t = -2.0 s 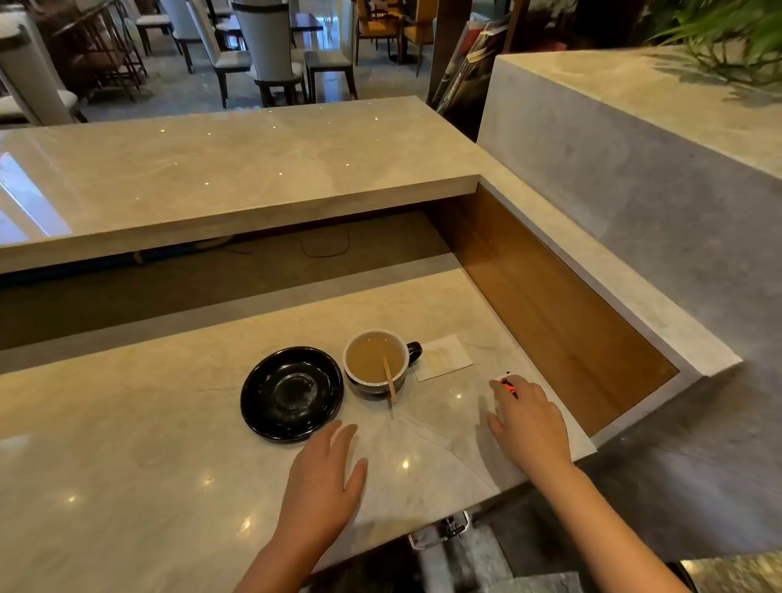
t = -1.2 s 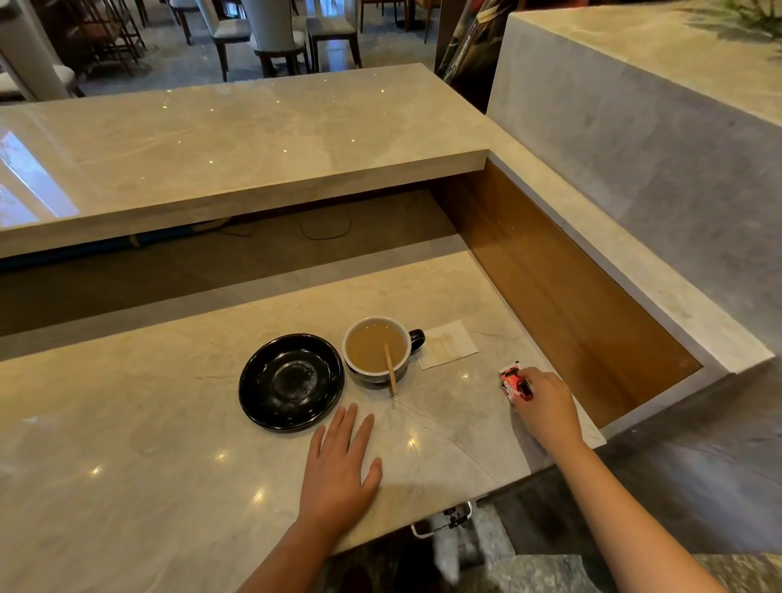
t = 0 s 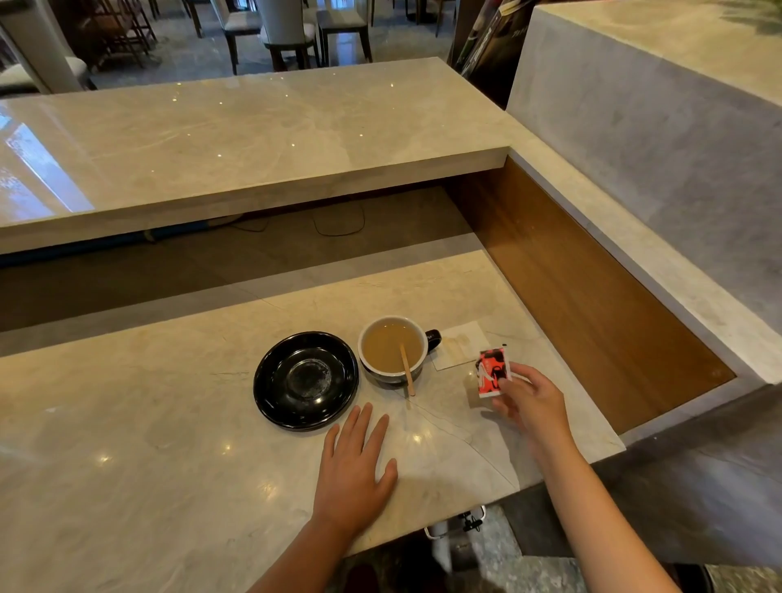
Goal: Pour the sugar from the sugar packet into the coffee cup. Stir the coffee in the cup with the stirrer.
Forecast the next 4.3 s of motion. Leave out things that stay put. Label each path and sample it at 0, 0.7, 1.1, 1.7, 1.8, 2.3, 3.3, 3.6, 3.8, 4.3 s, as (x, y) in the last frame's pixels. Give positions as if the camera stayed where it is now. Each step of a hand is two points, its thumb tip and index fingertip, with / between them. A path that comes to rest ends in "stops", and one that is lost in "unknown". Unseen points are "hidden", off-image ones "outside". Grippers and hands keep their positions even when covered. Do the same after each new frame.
red and black sugar packet: (492, 372) (421, 328) (424, 328) (456, 333) (489, 338) (531, 375) stops
wooden stirrer: (407, 369) (407, 369) (407, 369) (407, 369) (407, 369) (407, 369) (407, 369) (402, 366) (404, 358) (421, 333)
right hand: (501, 383)/(501, 366) (440, 325)/(426, 313) (441, 326)/(429, 314) (470, 339)/(468, 334) (497, 344)/(491, 339) (550, 375)/(546, 370) (434, 406)/(426, 367) (413, 382)/(408, 379) (414, 365)/(410, 354) (439, 326)/(431, 326)

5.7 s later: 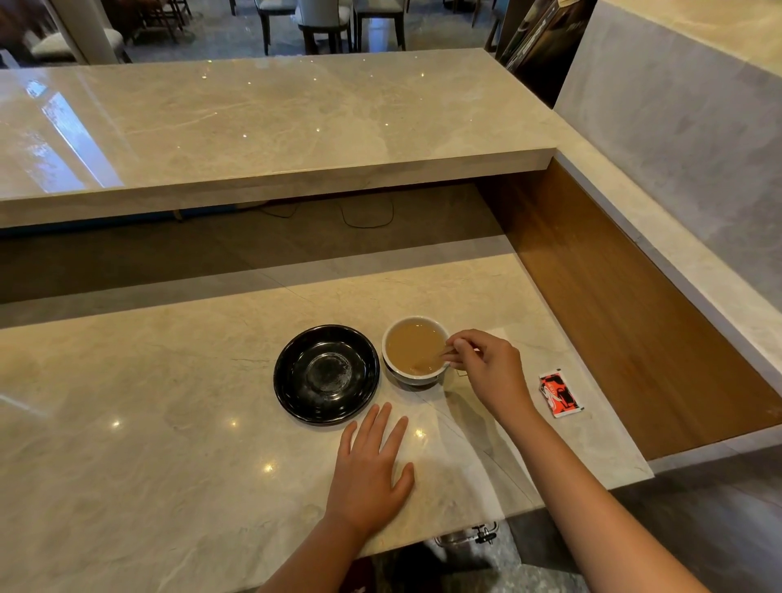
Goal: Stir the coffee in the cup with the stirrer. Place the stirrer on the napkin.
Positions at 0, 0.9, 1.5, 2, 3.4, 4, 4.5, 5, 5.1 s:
wooden stirrer: (440, 357) (450, 353) (436, 335) (446, 356) (480, 354) (508, 352) (493, 372) (482, 379) (482, 379)
right hand: (461, 340)/(446, 344) (469, 332)/(459, 341) (456, 330)/(444, 330) (459, 338)/(448, 345) (524, 340)/(506, 344) (520, 372)/(513, 358) (503, 415)/(496, 403) (496, 422)/(489, 410) (484, 414)/(479, 398)

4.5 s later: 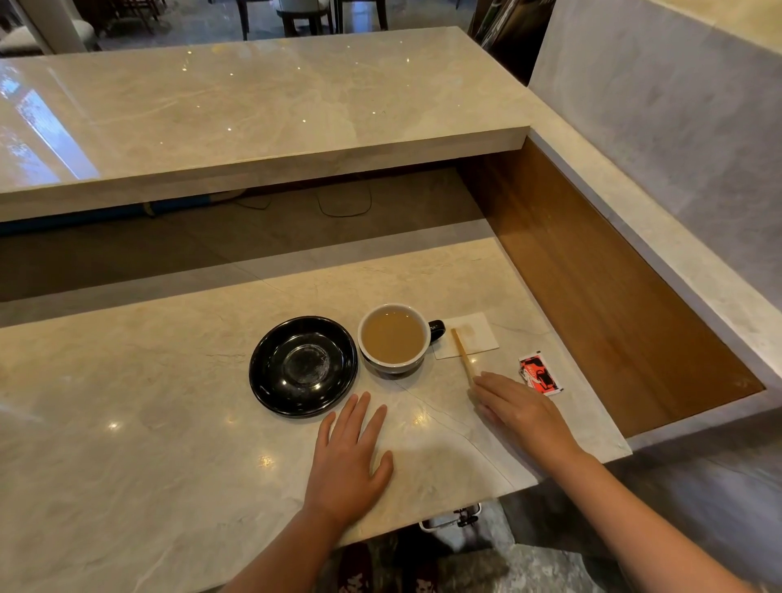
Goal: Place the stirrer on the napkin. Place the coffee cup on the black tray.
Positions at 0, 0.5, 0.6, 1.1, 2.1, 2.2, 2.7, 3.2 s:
black coffee cup with white rim: (393, 339) (393, 339) (393, 339) (393, 339) (390, 340) (389, 338) (328, 333) (293, 355)
right hand: (480, 400)/(475, 389) (472, 407)/(467, 396) (459, 399)/(455, 384) (379, 368)/(376, 302) (388, 382)/(366, 310) (386, 380)/(366, 309) (330, 370)/(300, 300) (298, 387)/(266, 324)

